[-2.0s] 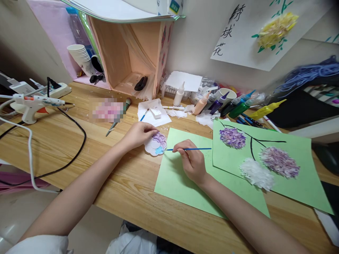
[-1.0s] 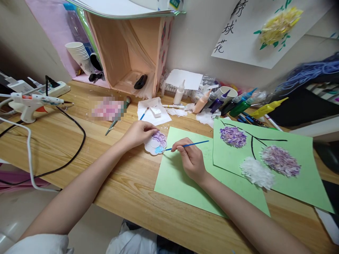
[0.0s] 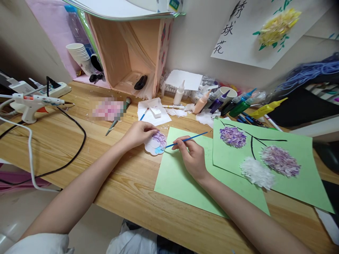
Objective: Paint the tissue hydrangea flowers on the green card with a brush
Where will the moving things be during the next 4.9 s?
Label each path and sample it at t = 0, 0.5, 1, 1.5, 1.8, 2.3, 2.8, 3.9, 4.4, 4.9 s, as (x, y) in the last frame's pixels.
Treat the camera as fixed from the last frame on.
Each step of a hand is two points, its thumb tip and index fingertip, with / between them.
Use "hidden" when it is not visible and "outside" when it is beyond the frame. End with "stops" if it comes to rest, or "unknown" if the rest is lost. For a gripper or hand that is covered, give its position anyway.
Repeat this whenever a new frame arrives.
thin blue paintbrush: (184, 140) (185, 145) (187, 146) (195, 151) (198, 150) (276, 145) (336, 171) (294, 173) (290, 191) (286, 193)
green card with tissue hydrangeas: (262, 157) (262, 157) (262, 157) (262, 157) (262, 157) (262, 157) (261, 151) (221, 152) stops
left hand: (158, 131)/(159, 133) (159, 131)/(159, 133) (159, 131)/(159, 133) (158, 130)/(158, 132) (158, 130)/(158, 132) (164, 121)/(161, 125) (227, 138)/(218, 136) (185, 141)/(176, 147) stops
right hand: (178, 140)/(174, 150) (180, 145)/(173, 151) (181, 146)/(173, 151) (187, 149)/(181, 153) (191, 148)/(183, 152) (277, 141)/(268, 142) outside (280, 167)/(264, 171) (262, 181)/(254, 179) (260, 182)/(253, 179)

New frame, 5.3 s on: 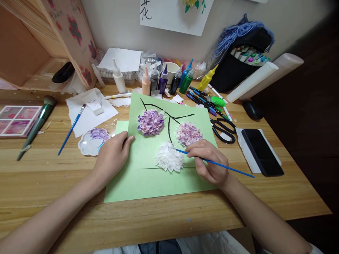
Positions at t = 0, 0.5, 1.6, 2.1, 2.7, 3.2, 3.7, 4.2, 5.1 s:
thin blue paintbrush: (211, 162) (217, 160) (202, 153) (198, 146) (199, 146) (202, 145) (207, 146) (195, 113) (110, 135)
green card with tissue hydrangeas: (168, 135) (169, 135) (169, 135) (169, 135) (169, 135) (169, 134) (168, 135) (166, 142) (166, 142)
left hand: (133, 138)/(124, 147) (133, 138)/(123, 147) (132, 139)/(124, 147) (132, 139)/(124, 148) (132, 138)/(125, 147) (132, 138)/(125, 147) (132, 138)/(124, 147) (93, 122)/(100, 129) (87, 122)/(94, 133)
right hand: (195, 157)/(187, 158) (198, 155)/(190, 156) (186, 150)/(179, 151) (186, 146)/(178, 148) (188, 145)/(179, 147) (191, 144)/(182, 147) (196, 144)/(185, 146) (180, 115)/(167, 122) (104, 137)/(105, 147)

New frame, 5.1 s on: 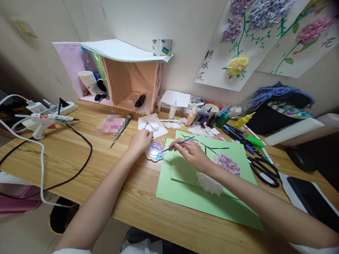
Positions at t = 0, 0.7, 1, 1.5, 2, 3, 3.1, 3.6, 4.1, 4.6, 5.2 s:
thin blue paintbrush: (177, 145) (183, 150) (195, 148) (259, 159) (248, 171) (242, 170) (243, 170) (247, 170) (246, 169) (255, 171) (256, 171)
left hand: (153, 132)/(153, 141) (153, 142)/(153, 140) (153, 137)/(153, 140) (200, 178)/(192, 180) (198, 178)/(193, 182) stops
right hand: (175, 145)/(170, 152) (182, 150)/(175, 155) (193, 147)/(185, 150) (250, 158)/(243, 158) (235, 170)/(228, 169) (232, 169)/(225, 169) (233, 169)/(226, 169) (237, 169)/(230, 169) (236, 169)/(229, 170) (241, 169)/(235, 170) (243, 170)/(237, 171)

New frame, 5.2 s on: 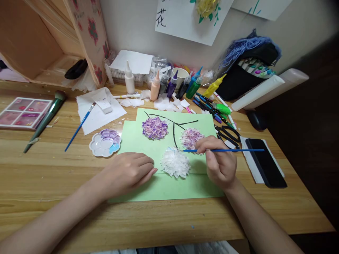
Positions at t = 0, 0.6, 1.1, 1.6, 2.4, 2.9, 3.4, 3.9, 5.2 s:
thin blue paintbrush: (219, 150) (220, 151) (219, 152) (217, 154) (226, 135) (218, 137) (214, 140) (210, 141) (192, 135)
white flower-shaped paint palette: (105, 143) (105, 143) (105, 143) (105, 143) (105, 143) (110, 143) (110, 141) (119, 139) (116, 140)
left hand: (155, 170)/(152, 171) (155, 169)/(152, 171) (155, 169)/(153, 171) (155, 169)/(152, 171) (136, 144)/(137, 149) (93, 135)/(89, 146) (97, 138)/(96, 141) (113, 135)/(109, 135) (103, 129)/(103, 136)
right hand: (205, 150)/(198, 154) (205, 151)/(199, 155) (205, 153)/(198, 157) (202, 154)/(195, 157) (223, 132)/(214, 137) (217, 134)/(206, 137) (212, 138)/(202, 140) (204, 141)/(194, 144) (189, 131)/(182, 136)

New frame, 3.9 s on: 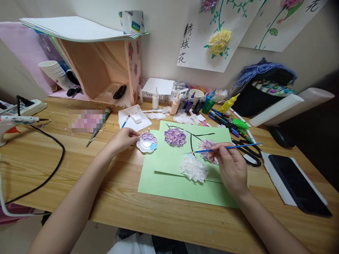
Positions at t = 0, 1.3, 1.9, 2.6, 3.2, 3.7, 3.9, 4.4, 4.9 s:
thin blue paintbrush: (225, 147) (210, 141) (240, 160) (237, 162) (236, 162) (236, 164) stops
left hand: (144, 139)/(140, 139) (136, 134)/(136, 139) (176, 165)/(170, 167) (173, 162)/(168, 167) stops
right hand: (220, 147)/(212, 150) (207, 138)/(201, 142) (230, 156)/(221, 161) (225, 158)/(219, 164) (224, 158)/(219, 163) (222, 161)/(218, 167) (223, 160)/(218, 165) (223, 161)/(219, 167) (223, 162)/(218, 168)

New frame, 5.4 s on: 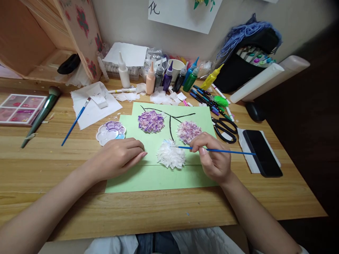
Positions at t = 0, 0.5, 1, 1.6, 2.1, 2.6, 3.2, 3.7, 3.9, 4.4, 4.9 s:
thin blue paintbrush: (213, 150) (215, 151) (219, 149) (220, 148) (218, 148) (220, 141) (213, 133) (212, 134) (218, 132) (140, 154) (130, 149)
left hand: (144, 154)/(142, 157) (144, 154)/(142, 157) (144, 154)/(142, 156) (144, 154)/(142, 156) (143, 153)/(142, 156) (143, 153)/(142, 156) (143, 153)/(142, 156) (143, 153)/(142, 156) (143, 152)/(142, 156) (93, 109)/(101, 120) (99, 113)/(106, 123)
right hand: (199, 147)/(193, 155) (201, 147)/(195, 155) (203, 146)/(197, 154) (205, 145)/(199, 153) (205, 145)/(199, 153) (208, 137)/(201, 146) (205, 133)/(204, 137) (204, 133)/(203, 137) (210, 129)/(208, 134) (144, 158)/(128, 156) (131, 150)/(121, 153)

